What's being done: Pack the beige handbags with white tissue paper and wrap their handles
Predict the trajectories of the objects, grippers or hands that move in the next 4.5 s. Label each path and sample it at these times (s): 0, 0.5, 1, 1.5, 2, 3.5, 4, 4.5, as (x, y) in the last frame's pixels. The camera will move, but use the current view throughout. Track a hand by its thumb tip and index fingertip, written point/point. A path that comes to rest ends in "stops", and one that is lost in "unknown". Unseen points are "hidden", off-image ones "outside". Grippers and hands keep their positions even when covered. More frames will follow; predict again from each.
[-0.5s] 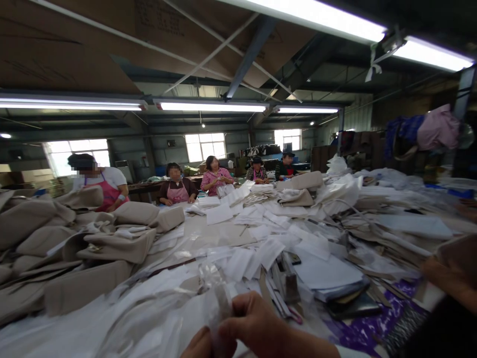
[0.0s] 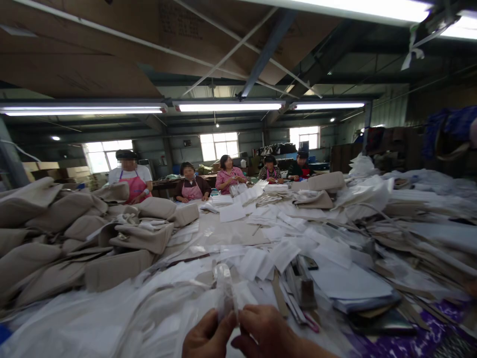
coiled beige shoulder strap: (226, 293) (231, 301) (229, 297) (232, 294) (235, 296) (231, 280) (229, 279) (227, 278)
right hand: (232, 339)/(240, 338) (233, 326)/(245, 336) (236, 293)/(245, 315) (233, 310)/(236, 321) (244, 288)/(251, 303) (233, 280)/(241, 280) (230, 287)/(238, 289) (233, 277)/(237, 286)

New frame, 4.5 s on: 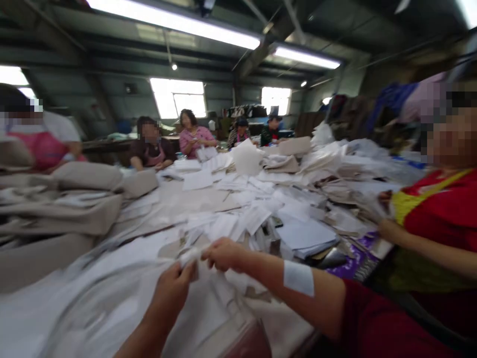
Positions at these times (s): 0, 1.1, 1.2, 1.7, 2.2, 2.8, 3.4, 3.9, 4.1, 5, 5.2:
beige handbag with white wrapping: (216, 323) (216, 323) (216, 323) outside outside outside outside outside outside outside outside
coiled beige shoulder strap: (192, 259) (195, 270) (198, 269) (198, 280) (211, 307) (218, 313) (223, 321) (233, 331) (234, 329) (233, 337) (233, 330)
left hand: (195, 264)/(195, 273) (201, 261)/(207, 273) (199, 262)/(204, 275) (202, 268)/(205, 285) (215, 301)/(220, 323) (226, 323)/(231, 338) (236, 325)/(245, 352) (258, 342)/outside (257, 342)/(261, 357) (258, 354)/outside (253, 349)/outside
right hand: (199, 257)/(204, 266) (208, 273)/(200, 279) (213, 260)/(205, 263) (214, 354)/(218, 356) outside (241, 338)/(240, 326) (248, 332)/(246, 323) (252, 328)/(256, 324) (255, 329)/(250, 310) (241, 323)/(241, 304) (239, 321)/(237, 302)

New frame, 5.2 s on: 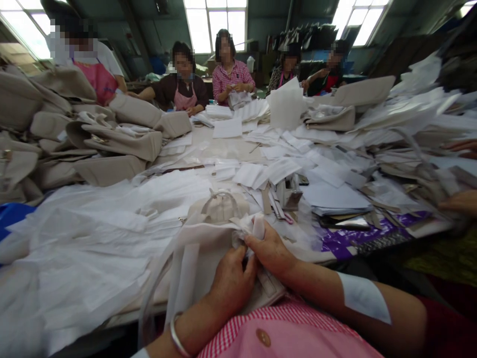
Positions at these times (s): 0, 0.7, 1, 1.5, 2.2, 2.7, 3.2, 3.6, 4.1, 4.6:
narrow paper strip: hidden hidden (267, 201) (266, 198) (265, 218) (265, 218) (278, 197) (272, 212) (262, 233) (259, 238)
right hand: (246, 235)/(247, 224) (257, 247)/(255, 242) (274, 214)/(269, 208) (272, 211)/(270, 212) (273, 221)/(269, 215) (261, 206)/(260, 207) (269, 195)/(271, 192) (270, 208)/(264, 194) (263, 237)/(260, 243) (255, 239)/(256, 247)

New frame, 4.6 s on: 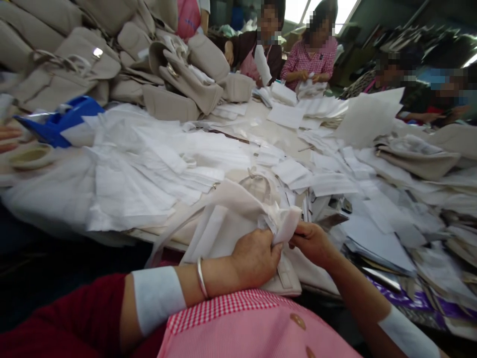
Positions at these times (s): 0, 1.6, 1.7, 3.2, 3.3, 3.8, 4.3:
beige handbag with white wrapping: (238, 234) (240, 235) (240, 235) (245, 241) (245, 239) (246, 236) (242, 227)
coiled beige shoulder strap: (270, 224) hidden (270, 228) (270, 230) (270, 230) (272, 223) (261, 213)
narrow paper strip: (291, 237) (283, 239) (282, 245) (285, 245) (284, 245) (285, 237) (272, 229)
right hand: (285, 236)/(282, 243) (271, 238)/(268, 230) (272, 237)/(268, 232) (279, 232)/(271, 230) (277, 230)/(270, 230) (279, 225)/(271, 223) (268, 213)/(265, 213)

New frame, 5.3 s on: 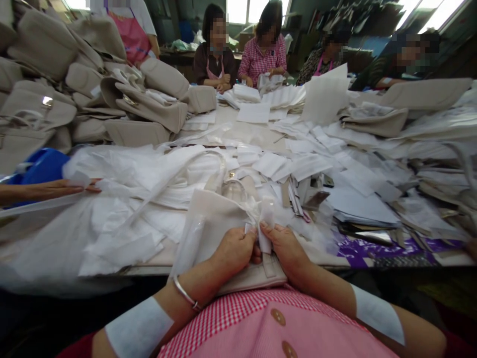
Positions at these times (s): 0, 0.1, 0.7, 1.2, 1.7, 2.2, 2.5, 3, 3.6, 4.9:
narrow paper strip: (265, 241) (266, 241) (274, 241) (273, 233) (259, 228) (260, 235) (258, 232) (259, 234) (260, 233) hidden
left hand: (259, 228)/(261, 249) (266, 233)/(263, 254) (265, 237)/(261, 247) (266, 238)/(260, 249) (266, 241)/(260, 251) (264, 241)/(262, 250) (266, 234)/(263, 246) (267, 236)/(262, 255) (265, 236)/(262, 251) (261, 241)/(258, 252)
right hand: (261, 222)/(254, 231) (261, 221)/(257, 231) (283, 260)/(265, 235) (282, 232)/(277, 232) (268, 232)/(267, 240) (255, 230)/(255, 236) (251, 230)/(253, 234) (261, 230)/(256, 239) (254, 230)/(256, 234) (255, 234)/(256, 237)

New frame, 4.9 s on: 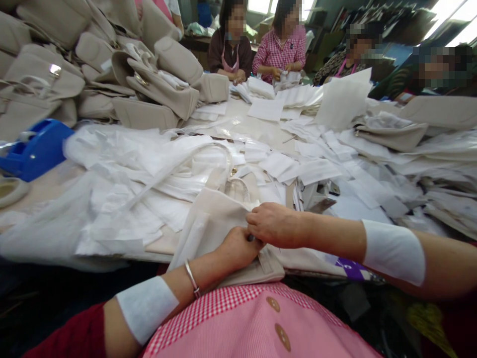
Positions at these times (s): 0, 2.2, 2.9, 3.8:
gray tape dispenser: (319, 197) (319, 197) (328, 186) (329, 188)
right hand: (257, 234)/(257, 237) (316, 167)/(313, 165) (336, 193)/(335, 195) (270, 236)/(271, 245)

